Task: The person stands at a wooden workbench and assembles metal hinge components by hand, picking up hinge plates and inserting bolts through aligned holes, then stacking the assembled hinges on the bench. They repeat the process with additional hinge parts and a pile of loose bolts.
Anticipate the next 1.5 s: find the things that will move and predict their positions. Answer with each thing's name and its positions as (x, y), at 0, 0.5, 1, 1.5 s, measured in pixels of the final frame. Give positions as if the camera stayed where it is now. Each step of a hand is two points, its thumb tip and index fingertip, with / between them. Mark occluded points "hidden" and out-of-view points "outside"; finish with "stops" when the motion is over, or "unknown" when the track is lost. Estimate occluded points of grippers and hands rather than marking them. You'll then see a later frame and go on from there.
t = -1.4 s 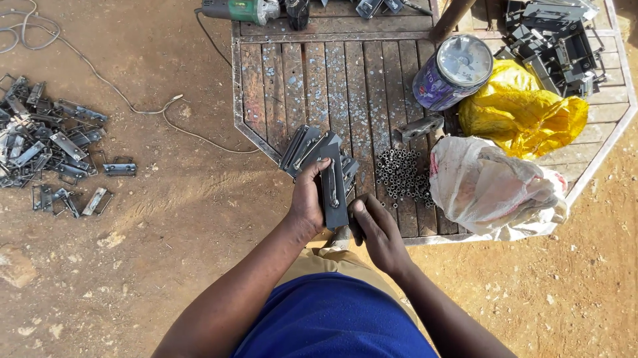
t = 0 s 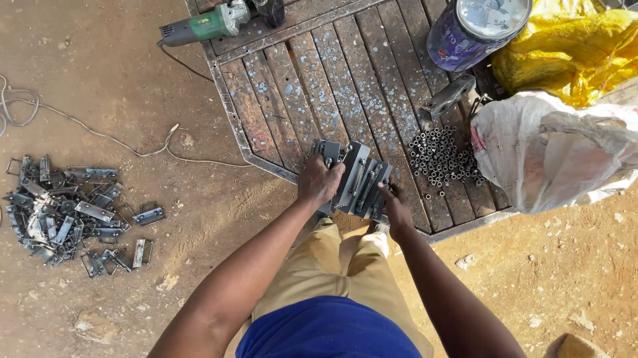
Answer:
stack of dark metal hinges: (361, 183) (367, 185) (373, 188) (390, 196)
left hand: (342, 170)/(329, 170) (352, 182)/(341, 177) (382, 189)/(349, 170) (395, 198)/(367, 174)
right hand: (376, 181)/(392, 187) (384, 163)/(375, 174) (388, 166)/(391, 179) (422, 174)/(396, 179)

